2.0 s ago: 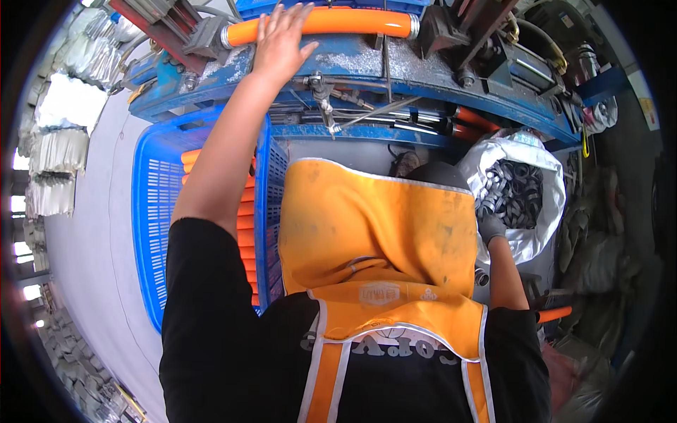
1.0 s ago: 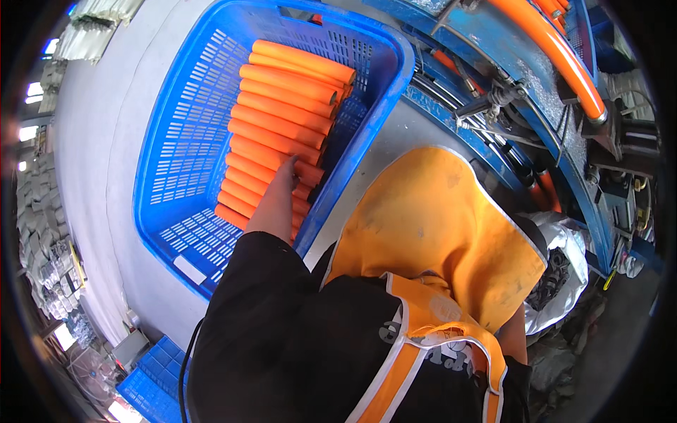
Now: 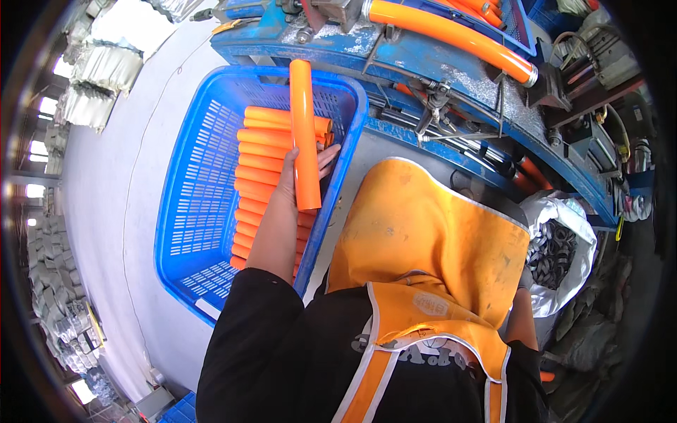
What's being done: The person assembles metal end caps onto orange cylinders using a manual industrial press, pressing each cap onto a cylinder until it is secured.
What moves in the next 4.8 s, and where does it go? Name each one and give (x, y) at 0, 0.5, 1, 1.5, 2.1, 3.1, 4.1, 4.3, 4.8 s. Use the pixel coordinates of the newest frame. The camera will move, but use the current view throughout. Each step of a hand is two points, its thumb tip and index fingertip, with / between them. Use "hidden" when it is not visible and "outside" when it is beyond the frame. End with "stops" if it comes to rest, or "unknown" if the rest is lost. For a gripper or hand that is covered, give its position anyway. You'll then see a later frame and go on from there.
orange cylinder: (304, 132) (324, 141) (281, 142) (438, 189) (450, 242) (450, 224) (441, 178) (448, 223) (446, 238)
metal end cap: hidden hidden hidden (561, 242) (531, 249) (550, 267) (390, 221) (347, 208) (345, 221)
metal end cap: hidden hidden hidden hidden hidden hidden (554, 233) (512, 244) (514, 244)
left hand: (296, 147)/(321, 146) (330, 161)/(339, 157) (306, 173)/(311, 150) (393, 216)/(400, 175) (411, 253)/(425, 219) (428, 284)/(447, 259) (405, 199)/(413, 160) (418, 232)/(433, 198) (419, 249)/(433, 221)
right hand: (516, 260)/(517, 264) (514, 259)/(516, 263) (519, 259)/(522, 262) (573, 254)/(567, 232) (532, 257)/(536, 227) (551, 256)/(541, 237) (570, 247)/(567, 230) (523, 262)/(547, 225) (534, 257)/(537, 229)

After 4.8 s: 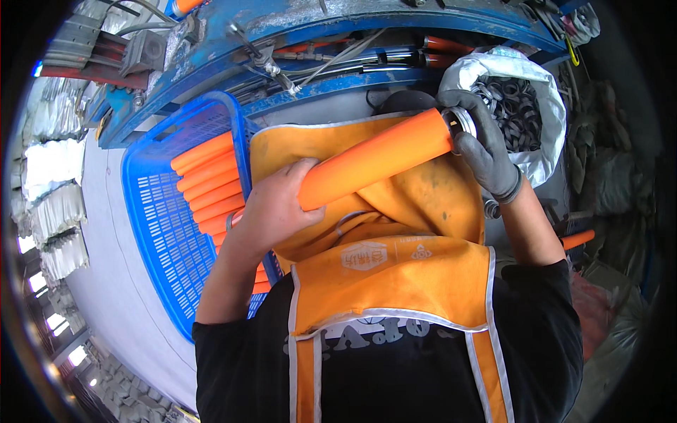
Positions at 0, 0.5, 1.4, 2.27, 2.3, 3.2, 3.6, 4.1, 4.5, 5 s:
orange cylinder: (344, 174) (347, 181) (288, 134) outside stops
orange cylinder: hidden hidden hidden hidden hidden (210, 170) (214, 166) (170, 181) (171, 132) (343, 187)
metal end cap: (232, 222) (235, 222) (180, 184) (153, 44) (152, 46) hidden hidden hidden hidden hidden
metal end cap: (460, 128) (456, 139) (410, 98) outside outside outside outside outside hidden hidden
metal end cap: hidden hidden hidden hidden hidden hidden hidden hidden (470, 83) (458, 142)
left hand: (321, 202)/(320, 166) (323, 200)/(323, 170) (277, 161)/(263, 123) (248, 6)/outside (247, 6)/outside (228, 160)/(235, 165) (228, 147)/(246, 154) (197, 178)/(203, 166) (211, 176)/(201, 152) (318, 214)/(315, 177)
right hand: (454, 138)/(442, 103) (453, 136)/(432, 122) (484, 93)/(480, 86) (472, 133)/(472, 132) (473, 132)/(472, 132) (478, 127)/(480, 125) (483, 132)/(485, 133) (494, 129)/(494, 121) (495, 85)/(475, 74) (453, 151)/(432, 121)

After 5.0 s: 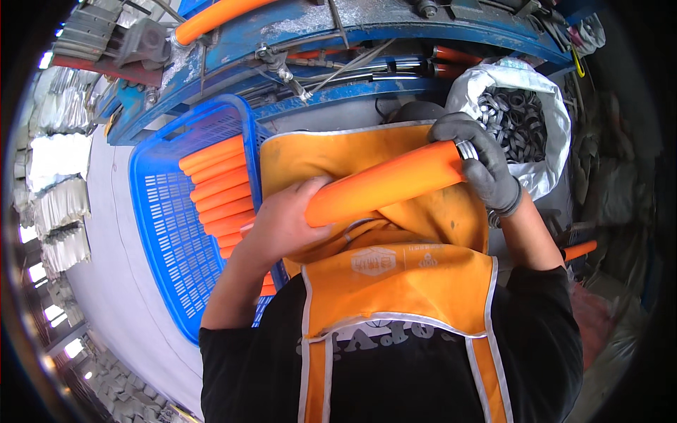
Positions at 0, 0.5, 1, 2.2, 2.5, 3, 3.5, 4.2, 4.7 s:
orange cylinder: (354, 195) (353, 197) (341, 197) (290, 118) (345, 179) (355, 188) (353, 190) (279, 69) (264, 4)
metal end cap: (465, 154) (441, 162) (459, 159) (263, 208) (228, 218) (240, 224) (241, 225) (164, 130) (179, 53)
metal end cap: hidden hidden hidden (521, 120) (468, 148) (469, 151) (458, 153) (410, 33) outside
left hand: (328, 220)/(326, 184) (331, 215)/(327, 184) (351, 246)/(359, 200) (276, 166)/(252, 133) (321, 207)/(317, 163) (333, 213)/(331, 177) (338, 209)/(335, 175) (240, 95)/(226, 58) (251, 16)/outside
right hand: (460, 163)/(441, 133) (449, 152)/(430, 145) (478, 143)/(452, 129) (542, 121)/(529, 103) (454, 169)/(460, 113) (458, 163)/(446, 129) (451, 156)/(442, 136) (481, 155)/(484, 147) (478, 151)/(483, 139)

